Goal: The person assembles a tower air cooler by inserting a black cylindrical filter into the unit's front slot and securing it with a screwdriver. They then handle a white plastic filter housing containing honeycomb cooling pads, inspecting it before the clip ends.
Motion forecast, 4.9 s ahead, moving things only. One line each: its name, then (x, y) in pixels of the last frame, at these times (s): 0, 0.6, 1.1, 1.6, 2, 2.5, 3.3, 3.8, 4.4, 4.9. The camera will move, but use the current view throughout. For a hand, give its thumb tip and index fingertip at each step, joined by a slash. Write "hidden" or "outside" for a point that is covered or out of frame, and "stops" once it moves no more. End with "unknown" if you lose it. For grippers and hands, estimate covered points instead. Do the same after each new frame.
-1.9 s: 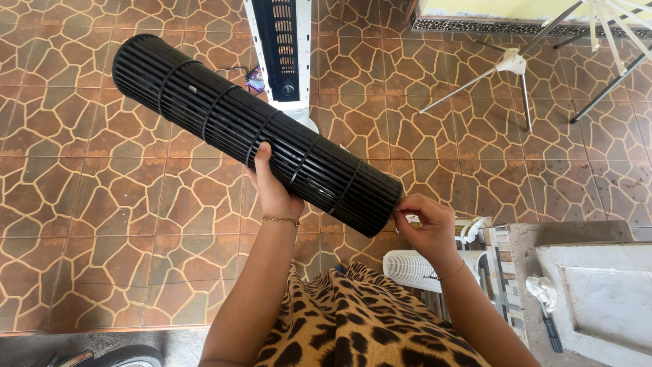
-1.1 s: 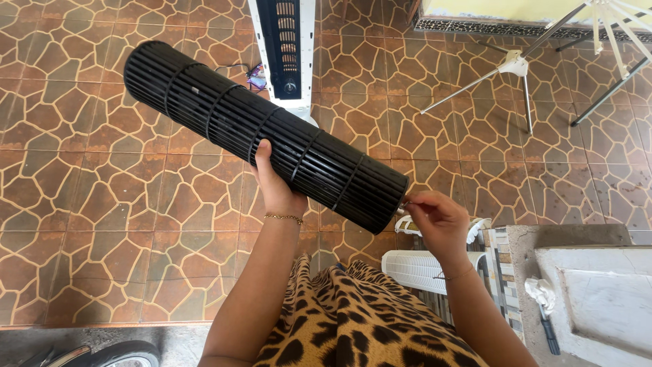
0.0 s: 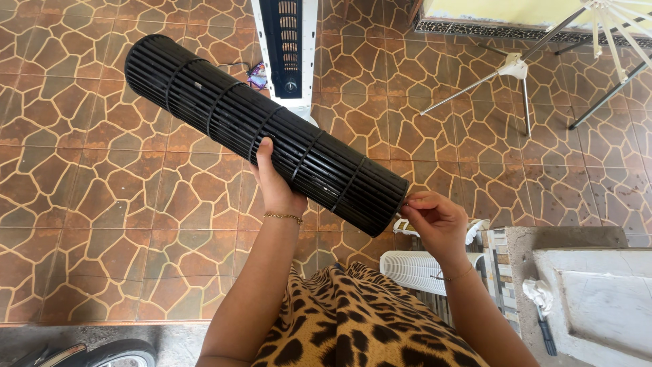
black cylindrical fan filter: (266, 134) (264, 140) (332, 140) (352, 142) (353, 142) (351, 140) (306, 109) (253, 112) stops
left hand: (266, 142)/(260, 135) (266, 145)/(279, 130) (337, 156)/(348, 155) (351, 152)/(355, 155) (353, 148)/(356, 151) (352, 148)/(354, 154) (335, 143)/(311, 126) (278, 138)/(262, 123) (279, 135)/(259, 122) (282, 137)/(259, 128)
right hand: (407, 210)/(410, 206) (425, 207)/(431, 202) (488, 269)/(491, 264) (517, 267)/(514, 264) (532, 269)/(531, 270) (512, 256)/(505, 253) (434, 216)/(429, 213) (412, 204)/(415, 198) (407, 208)/(400, 202) (399, 212)/(393, 211)

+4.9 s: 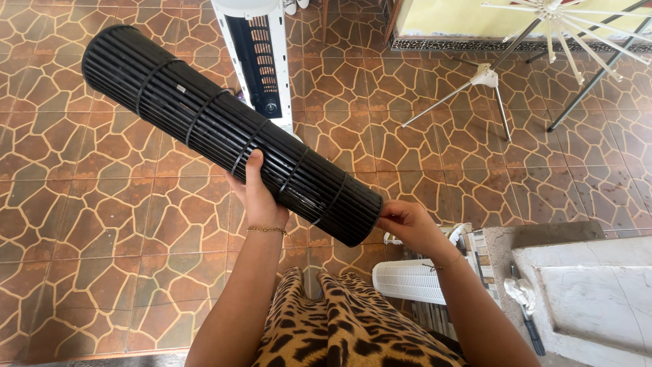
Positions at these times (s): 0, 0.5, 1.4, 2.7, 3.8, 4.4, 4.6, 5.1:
right hand: (378, 223)/(372, 222) (379, 223)/(374, 216) (381, 220)/(378, 216) (387, 217)/(392, 201) (383, 222)/(384, 215) (380, 226)/(377, 221) (380, 227)/(376, 220) (378, 222)/(381, 211)

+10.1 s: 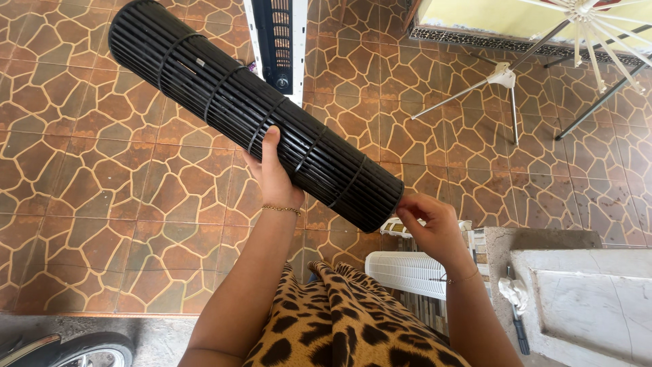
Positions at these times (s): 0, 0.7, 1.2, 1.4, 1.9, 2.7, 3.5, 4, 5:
black cylindrical fan filter: (256, 114) (257, 113) (258, 111) (257, 111) (250, 112) (246, 113) (147, 124) (216, 65) (321, 100)
left hand: (273, 130)/(256, 125) (275, 132)/(255, 127) (279, 132)/(254, 126) (282, 133)/(254, 126) (274, 132)/(249, 129) (271, 133)/(241, 132) (219, 139)/(162, 145) (265, 112)/(213, 87) (299, 113)/(281, 91)
right hand: (400, 211)/(397, 203) (395, 219)/(398, 202) (397, 212)/(397, 207) (393, 211)/(394, 208) (395, 209)/(393, 202) (387, 208)/(390, 198) (347, 181)/(346, 171) (287, 114)/(295, 74) (313, 130)/(316, 104)

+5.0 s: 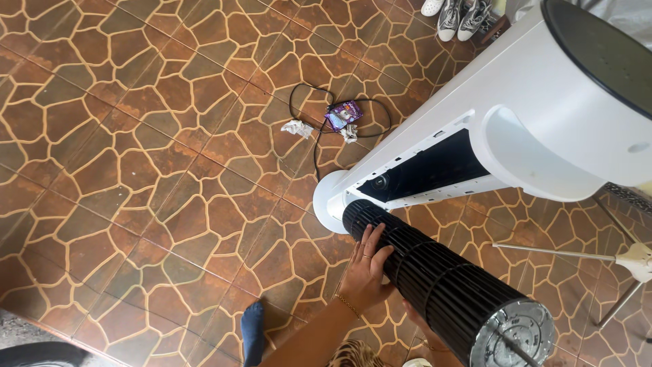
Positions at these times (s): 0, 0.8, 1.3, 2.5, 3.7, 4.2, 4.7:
black cylindrical fan filter: (440, 282) (429, 260) (410, 208) (406, 187) (408, 193) (418, 181) (418, 182)
left hand: (398, 280)/(391, 246) (385, 274)/(374, 232) (370, 249)/(353, 215) (389, 229)/(372, 188) (392, 230)/(376, 190) (394, 223)/(377, 189) (367, 201)/(361, 179)
right hand: (403, 301)/(426, 273) (403, 282)/(425, 261) (392, 242)/(423, 215) (391, 212)/(419, 200) (396, 215)/(422, 206) (354, 222)/(399, 219) (363, 215)/(406, 215)

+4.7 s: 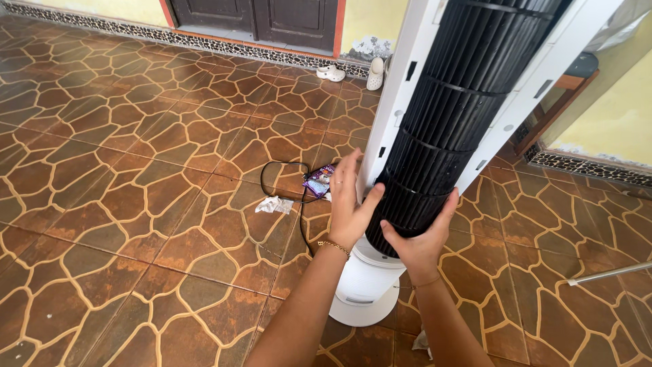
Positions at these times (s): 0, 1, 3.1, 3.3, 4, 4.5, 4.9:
black cylindrical fan filter: (450, 110) (450, 102) (475, 182) hidden hidden hidden hidden
left hand: (384, 186)/(361, 151) (379, 222)/(387, 226) (381, 222)/(367, 182) (384, 228)/(367, 184) stops
right hand: (386, 223)/(456, 186) (385, 195)/(457, 176) (473, 202)/(473, 188) (471, 203)/(468, 192) (483, 203)/(475, 196) (478, 203)/(468, 193) (474, 205)/(466, 195)

